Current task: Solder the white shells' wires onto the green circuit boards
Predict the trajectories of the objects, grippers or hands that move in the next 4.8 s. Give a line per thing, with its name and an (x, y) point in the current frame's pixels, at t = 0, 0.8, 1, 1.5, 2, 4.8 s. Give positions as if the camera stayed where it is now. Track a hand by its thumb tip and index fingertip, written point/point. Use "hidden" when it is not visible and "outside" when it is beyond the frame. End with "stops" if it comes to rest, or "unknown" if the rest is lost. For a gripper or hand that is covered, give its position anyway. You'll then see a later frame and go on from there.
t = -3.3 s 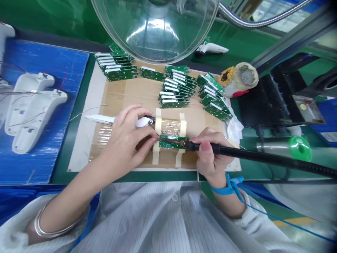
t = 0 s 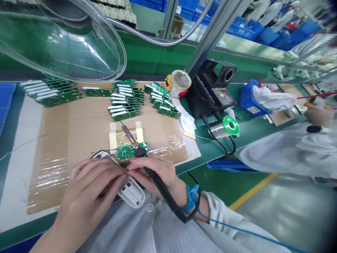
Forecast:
black soldering iron: (153, 174) (177, 167) (175, 169) (177, 164) (179, 165) hidden
white shell with wires: outside outside outside outside outside (25, 207)
left hand: (120, 174)/(124, 177) (124, 161)/(126, 164) (125, 160)/(126, 164) (123, 162)/(127, 162) (126, 164)/(129, 167) (80, 150)/(77, 135)
right hand: (130, 173)/(124, 160) (165, 163)/(157, 162) (164, 165)/(155, 163) (172, 160)/(161, 160) (172, 160)/(162, 160) unknown

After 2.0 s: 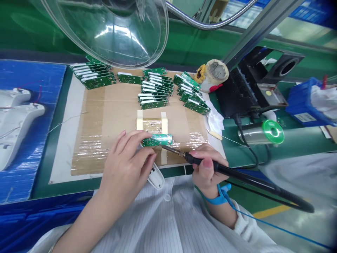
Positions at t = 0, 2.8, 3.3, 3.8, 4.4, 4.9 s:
black soldering iron: (209, 164) hidden hidden (197, 127) (192, 140) (193, 137)
white shell with wires: (15, 132) (74, 167) (87, 174) (102, 182) (109, 176) (108, 177)
left hand: (151, 151)/(153, 155) (113, 131)/(111, 116) unknown

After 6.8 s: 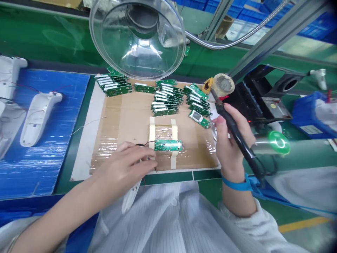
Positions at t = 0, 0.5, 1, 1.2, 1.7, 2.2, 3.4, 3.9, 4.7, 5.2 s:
black soldering iron: (232, 126) (223, 129) (202, 147) (199, 148) (204, 148) (178, 151) (184, 146) (203, 143) (195, 146) (205, 145)
white shell with wires: (132, 191) (109, 145) (111, 143) (110, 144) (110, 145) (109, 142) (109, 143) (114, 134) (114, 131) (114, 135)
left hand: (148, 163)/(155, 166) (145, 143)/(150, 146) (149, 145)/(148, 151) (149, 146)/(148, 151) (149, 146)/(148, 150) (147, 145)/(151, 148) (148, 141)/(151, 143) (151, 139)/(151, 143) (151, 139)/(151, 144) (148, 142)/(155, 143)
right hand: (219, 118)/(223, 104) (213, 123)/(210, 116) (192, 142)/(184, 145) (188, 144)/(181, 145) (199, 142)/(188, 144) (158, 147)/(155, 138) (167, 142)/(167, 130) (202, 136)/(189, 139) (190, 141)/(182, 143) (204, 138)/(193, 143)

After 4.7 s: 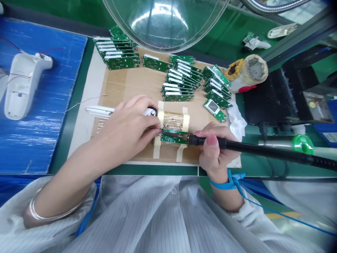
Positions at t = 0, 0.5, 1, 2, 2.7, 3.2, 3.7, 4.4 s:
black soldering iron: (215, 143) (229, 144) (226, 146) (234, 143) (191, 163) (193, 163) (240, 168) (236, 171)
white shell with wires: (115, 112) (115, 117) (114, 120) (114, 118) (162, 155) (172, 164) (168, 166) (166, 169)
left hand: (158, 127)/(156, 133) (155, 130)/(162, 133) (154, 132)/(157, 136) (156, 131)/(156, 134) (156, 166)/(167, 153) (170, 152)/(175, 153) (170, 142)/(168, 147) (169, 143)/(168, 149)
right hand: (209, 136)/(196, 137) (232, 135)/(211, 138) (223, 137)/(204, 140) (219, 143)/(213, 132) (162, 176)/(177, 140) (163, 176)/(182, 139) (231, 162)/(218, 153) (225, 163)/(212, 158)

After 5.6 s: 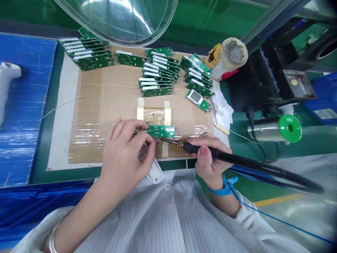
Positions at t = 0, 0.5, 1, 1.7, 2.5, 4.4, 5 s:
black soldering iron: (210, 153) (221, 144) (217, 148) (210, 155) (213, 153) (221, 122) (175, 144)
white shell with wires: (4, 88) (4, 88) (4, 88) (4, 88) (4, 88) outside (126, 156)
green circuit board: (199, 100) (199, 100) (199, 100) (199, 100) (199, 100) (194, 113) (154, 132)
left hand: (151, 140)/(150, 145) (150, 141)/(150, 145) (150, 140)/(150, 145) (151, 140)/(151, 144) (151, 140)/(151, 144) (11, 71)/outside (99, 125)/(115, 121)
right hand: (196, 147)/(189, 144) (222, 137)/(205, 136) unknown

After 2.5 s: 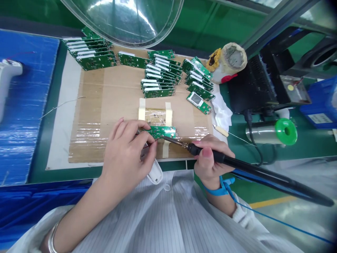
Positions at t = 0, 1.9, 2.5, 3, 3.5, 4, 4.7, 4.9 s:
black soldering iron: (213, 155) (221, 124) (177, 144) (180, 143) (215, 125) (198, 134) (196, 133) (199, 134)
white shell with wires: (4, 86) outside (127, 155) (127, 153) (124, 163) (126, 166) stops
green circuit board: (199, 103) (195, 114) (155, 133) (156, 131) stops
left hand: (152, 140)/(152, 144) (13, 68)/outside (102, 124)/(117, 121) (142, 113)/(143, 116) (142, 122)/(143, 130) (142, 126)/(139, 134) (145, 125)/(140, 132) (145, 125)/(140, 132)
right hand: (202, 147)/(193, 145) (199, 115)/(205, 99) (159, 141)/(146, 125) (160, 137)/(153, 121) (202, 118)/(192, 114) (181, 128)/(176, 129) (181, 127)/(175, 128) (187, 126)/(180, 129)

